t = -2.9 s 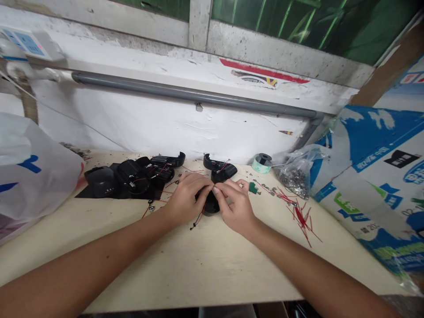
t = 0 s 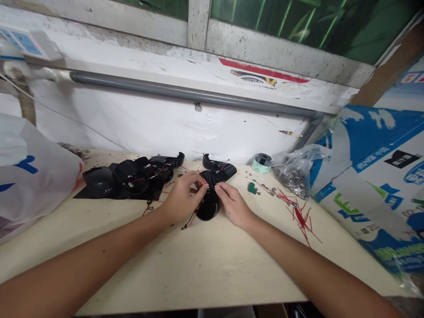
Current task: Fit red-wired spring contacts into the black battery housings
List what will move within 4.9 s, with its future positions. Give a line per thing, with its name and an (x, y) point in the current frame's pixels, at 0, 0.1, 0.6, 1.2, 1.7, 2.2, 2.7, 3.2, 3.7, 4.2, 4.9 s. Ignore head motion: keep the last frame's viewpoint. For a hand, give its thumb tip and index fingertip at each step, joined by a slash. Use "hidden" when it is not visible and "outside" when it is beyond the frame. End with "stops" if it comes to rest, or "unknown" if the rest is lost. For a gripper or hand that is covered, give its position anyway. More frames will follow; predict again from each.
left hand: (207, 185)/(205, 190) (208, 186)/(206, 191) (209, 187)/(210, 191) (210, 189)/(211, 193) (211, 188)/(211, 193) (211, 189)/(213, 194) (205, 180)/(207, 172) (212, 186)/(211, 182) (213, 186)/(211, 181) (215, 187)/(212, 183) (217, 189)/(215, 187)
right hand: (214, 185)/(213, 194) (214, 185)/(214, 194) (216, 186)/(216, 196) (216, 185)/(218, 197) (217, 186)/(218, 197) (216, 186)/(219, 197) (218, 182)/(218, 192) (216, 182)/(214, 190) (213, 186)/(220, 196) stops

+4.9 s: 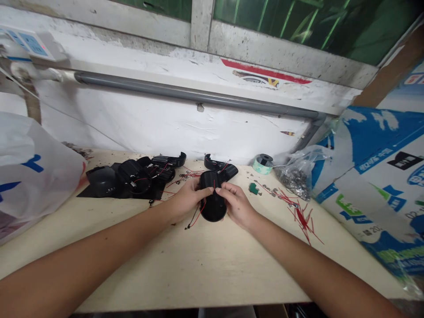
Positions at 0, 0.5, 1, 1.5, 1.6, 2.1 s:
black battery housing with red wires: (212, 195) (212, 197) (213, 199) (213, 198) (212, 196) (197, 178)
left hand: (220, 189)/(217, 187) (222, 192)/(217, 189) (221, 193)/(218, 191) (220, 193)/(218, 189) (218, 192)/(217, 188) (198, 171)/(196, 170)
right hand: (216, 188)/(224, 197) (215, 192)/(221, 197) (215, 192)/(225, 199) (216, 192)/(223, 197) (217, 190)/(221, 195) (217, 190)/(215, 191)

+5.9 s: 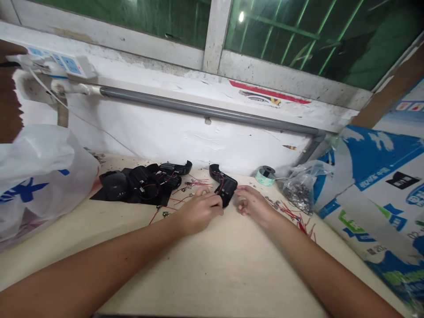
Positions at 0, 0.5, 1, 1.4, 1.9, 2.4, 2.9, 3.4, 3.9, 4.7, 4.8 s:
black battery housing with red wires: (226, 190) (236, 202) (218, 220) (214, 220) (213, 224) (211, 224) (213, 227) (212, 231) (211, 231) stops
left hand: (216, 207)/(220, 216) (223, 217)/(228, 211) (224, 207)/(223, 194) (220, 204)/(226, 198) (224, 209)/(227, 200) (208, 192)/(206, 172) (221, 201)/(223, 202) (220, 204)/(220, 206) (218, 205)/(220, 211) (215, 207)/(219, 215) (214, 208)/(218, 215)
right hand: (236, 190)/(239, 188) (237, 189)/(236, 188) (222, 202)/(226, 195) (222, 202)/(220, 193) (221, 202)/(223, 203) (220, 202)/(222, 204) (220, 204)/(221, 204) (220, 207)/(220, 207) (220, 208)/(220, 211) (221, 211)/(219, 216) (221, 211)/(219, 217)

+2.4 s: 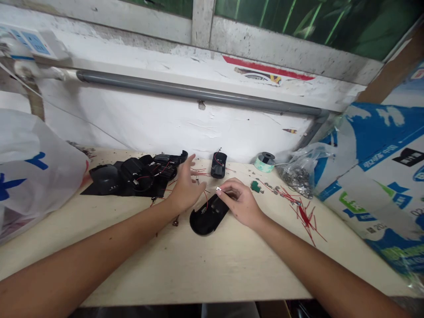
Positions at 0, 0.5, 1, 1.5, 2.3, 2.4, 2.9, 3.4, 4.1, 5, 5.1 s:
black battery housing with red wires: (209, 213) (211, 215) (210, 219) (210, 220) (208, 223) (208, 223) (209, 223) (210, 221) (218, 206) (225, 194) (225, 194)
left hand: (205, 181)/(202, 161) (218, 189)/(220, 190) (217, 192)/(218, 195) (215, 194)/(219, 200) (212, 196)/(217, 203) (211, 197)/(216, 204) (210, 199)/(216, 206) (215, 196)/(217, 199) (212, 183)/(213, 186) (213, 183)/(215, 177) (213, 184)/(216, 179)
right hand: (217, 190)/(220, 192) (218, 192)/(219, 192) (218, 195)/(218, 195) (218, 196)/(218, 199) (219, 199)/(217, 204) (219, 200)/(217, 205) (220, 202)/(219, 209) (217, 209)/(224, 200) (220, 205)/(223, 185) (226, 191)/(233, 169) (226, 191)/(232, 169)

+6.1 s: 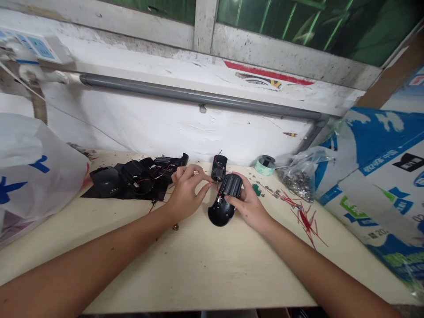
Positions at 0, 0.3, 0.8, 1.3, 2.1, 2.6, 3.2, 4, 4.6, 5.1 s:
left hand: (206, 183)/(211, 183) (204, 190)/(209, 185) (212, 184)/(215, 176) (215, 185)/(219, 183) (216, 198)/(225, 191) (215, 186)/(215, 181) (216, 188)/(218, 179) (217, 183)/(217, 195) (221, 190)/(221, 187) (222, 197)/(226, 198)

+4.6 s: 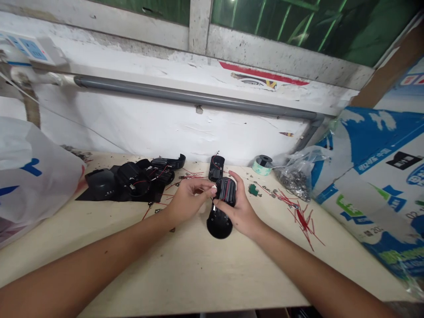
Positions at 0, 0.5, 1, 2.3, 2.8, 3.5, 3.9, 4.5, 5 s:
left hand: (217, 190)/(218, 188) (218, 197)/(223, 199) (218, 194)/(222, 194) (216, 197)/(218, 200) (216, 196)/(219, 199) (216, 199)/(220, 205) (214, 201)/(217, 210) (215, 200)/(218, 207) (212, 204)/(214, 211)
right hand: (215, 201)/(229, 172) (224, 195)/(225, 179) (223, 196)/(226, 179) (224, 207)/(223, 181) stops

